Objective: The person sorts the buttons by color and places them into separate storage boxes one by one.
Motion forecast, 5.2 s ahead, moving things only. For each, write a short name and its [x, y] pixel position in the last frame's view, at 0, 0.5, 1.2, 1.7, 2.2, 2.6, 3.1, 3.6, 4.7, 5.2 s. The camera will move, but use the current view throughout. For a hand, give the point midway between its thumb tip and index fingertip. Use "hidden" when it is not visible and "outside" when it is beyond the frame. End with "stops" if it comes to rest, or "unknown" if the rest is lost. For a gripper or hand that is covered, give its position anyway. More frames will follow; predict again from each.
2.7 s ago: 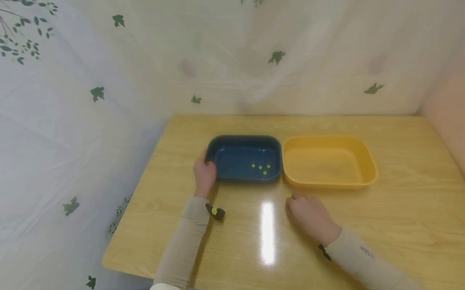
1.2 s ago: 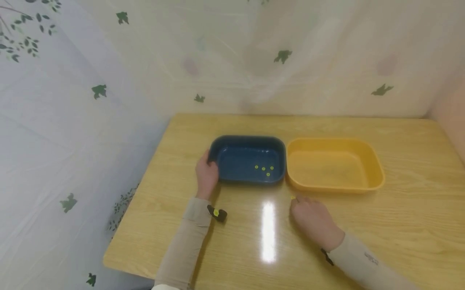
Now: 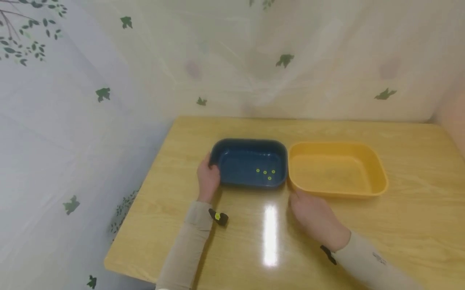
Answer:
right hand: [297, 206] [294, 191] [276, 170] [273, 169] [269, 169] [264, 175] [262, 183] [259, 188] [271, 189] [284, 206]

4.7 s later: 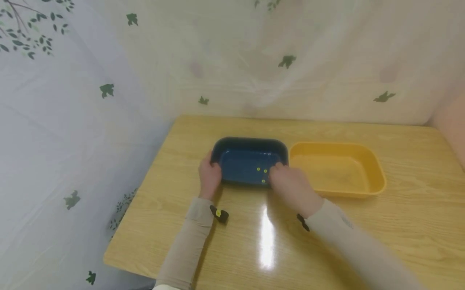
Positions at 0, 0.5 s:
right hand: [276, 182] [289, 198]

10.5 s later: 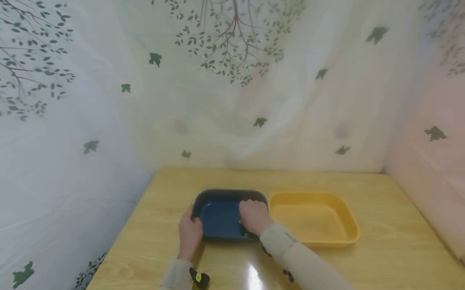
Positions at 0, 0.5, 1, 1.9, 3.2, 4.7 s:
dark purple button: hidden hidden [290, 266] [290, 266] hidden [310, 226]
right hand: [245, 218] [272, 251] [292, 279] [294, 276] [294, 268] [312, 229]

